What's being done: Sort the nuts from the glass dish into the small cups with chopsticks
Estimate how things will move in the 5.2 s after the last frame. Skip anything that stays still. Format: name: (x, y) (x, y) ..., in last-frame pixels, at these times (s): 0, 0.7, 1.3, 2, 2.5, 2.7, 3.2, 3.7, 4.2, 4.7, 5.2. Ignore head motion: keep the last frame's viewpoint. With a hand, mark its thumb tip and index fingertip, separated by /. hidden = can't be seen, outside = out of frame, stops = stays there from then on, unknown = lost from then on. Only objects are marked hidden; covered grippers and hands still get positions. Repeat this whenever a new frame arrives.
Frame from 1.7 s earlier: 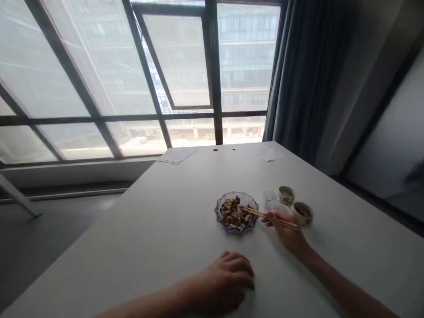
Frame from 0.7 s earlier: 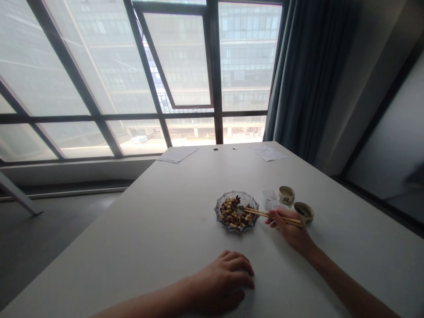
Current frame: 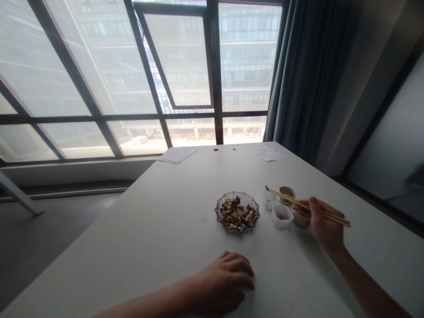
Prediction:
pair of wooden chopsticks: (305, 206) (299, 208) (270, 218) (273, 217) (307, 206) (307, 206) (307, 207) (306, 212) (299, 217) (292, 219) (283, 212)
small dark dried fruit: (266, 187) (269, 200) (269, 200) hidden hidden hidden hidden hidden hidden hidden hidden
small dark dried fruit: hidden hidden hidden (241, 205) (268, 187) (269, 187) hidden hidden hidden hidden hidden
right hand: (308, 196)/(299, 201) (301, 200)/(294, 204) (268, 214)/(264, 220) (275, 210)/(268, 214) (311, 198)/(303, 202) (310, 197)/(303, 201) (310, 198)/(302, 202) (305, 200)/(298, 204) (300, 207)/(292, 209) (293, 210)/(284, 213) (281, 204)/(274, 207)

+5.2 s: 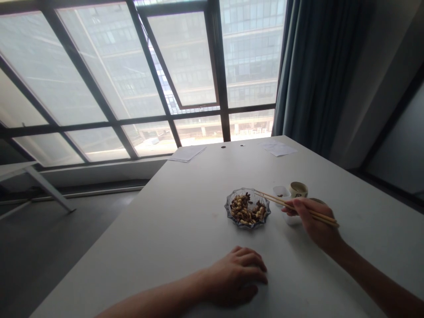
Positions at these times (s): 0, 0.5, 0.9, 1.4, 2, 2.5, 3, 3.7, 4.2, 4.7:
pair of wooden chopsticks: (295, 208) (278, 197) (271, 201) (274, 198) (270, 202) (282, 192) (313, 178) (269, 198) (269, 198) (324, 180)
small dark dried fruit: hidden hidden hidden hidden hidden (252, 195) (282, 186) hidden hidden hidden
right hand: (292, 200)/(285, 203) (270, 188)/(271, 199) (265, 194)/(271, 208) (267, 190)/(271, 204) (262, 198)/(265, 208) (275, 183)/(276, 195) (302, 167)/(304, 178) (261, 194)/(266, 206) (262, 193)/(266, 206) (310, 170)/(310, 180)

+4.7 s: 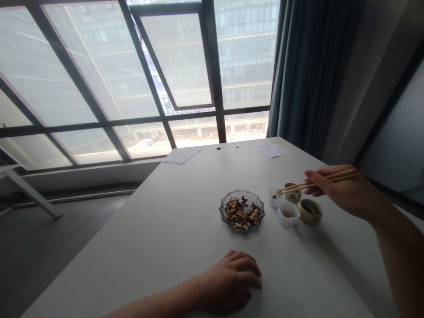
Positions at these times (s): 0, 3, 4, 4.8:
pair of wooden chopsticks: (316, 182) (315, 177) (264, 202) (266, 201)
right hand: (303, 172)/(303, 182) (303, 173)/(306, 179) (254, 199)/(258, 209) (258, 195)/(262, 208)

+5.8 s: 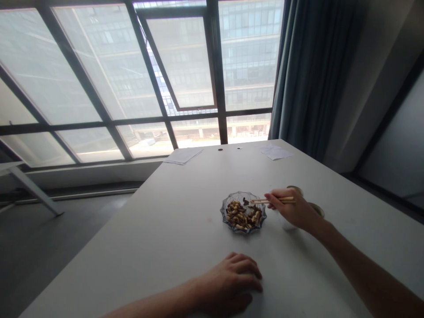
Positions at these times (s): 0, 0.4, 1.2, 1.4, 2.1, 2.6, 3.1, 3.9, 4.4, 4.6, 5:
pair of wooden chopsticks: (272, 201) (307, 184) (264, 201) (262, 204) (270, 197) (323, 176) (312, 177) (294, 180) (271, 194) (262, 199) (261, 202)
pale round nut: hidden hidden hidden hidden (245, 194) (293, 181) hidden hidden hidden hidden hidden
right hand: (265, 194)/(273, 208) (295, 176)/(304, 190) (257, 196)/(259, 207) (255, 199)/(256, 208) (263, 190)/(264, 201) (308, 165)/(312, 174) unknown

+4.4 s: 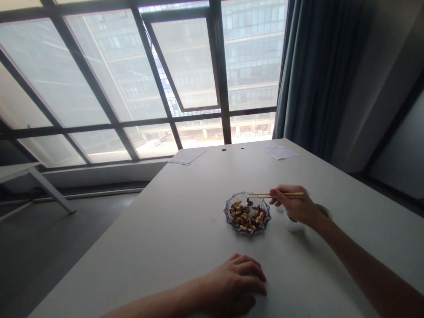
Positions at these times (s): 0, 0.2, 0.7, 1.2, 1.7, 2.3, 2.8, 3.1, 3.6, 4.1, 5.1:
pair of wooden chopsticks: (276, 195) (266, 200) (265, 203) (265, 206) (283, 192) (333, 186) (278, 198) (270, 202) (270, 203) (275, 198) (303, 184)
brown nut: hidden hidden hidden (245, 203) (257, 192) (293, 198) hidden hidden hidden hidden hidden
right hand: (270, 190)/(271, 199) (263, 193)/(262, 203) (261, 194)/(262, 204) (257, 202)/(260, 213) (276, 187)/(281, 198) (315, 174)/(317, 186) (270, 192)/(276, 205) (262, 198)/(267, 210) (262, 197)/(271, 212) (269, 187)/(272, 203) (293, 173)/(294, 184)

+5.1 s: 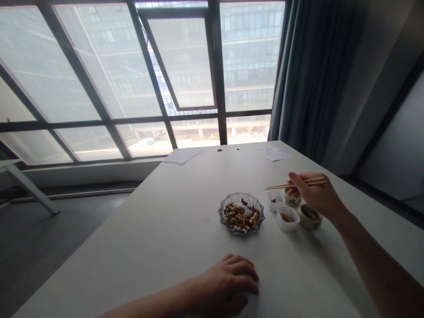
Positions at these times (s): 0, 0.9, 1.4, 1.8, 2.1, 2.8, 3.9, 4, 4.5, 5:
pair of wooden chopsticks: (295, 185) (260, 206) (260, 206) (260, 207) (262, 207) (298, 185) (281, 193) (281, 193) (278, 194) (267, 201)
right hand: (286, 174)/(287, 185) (255, 198)/(261, 214) (255, 199)/(261, 215) (256, 197)/(262, 215) (257, 196)/(260, 213) (287, 176)/(292, 191) (275, 183)/(275, 198) (275, 183)/(275, 198) (272, 185)/(272, 198) (260, 196)/(266, 209)

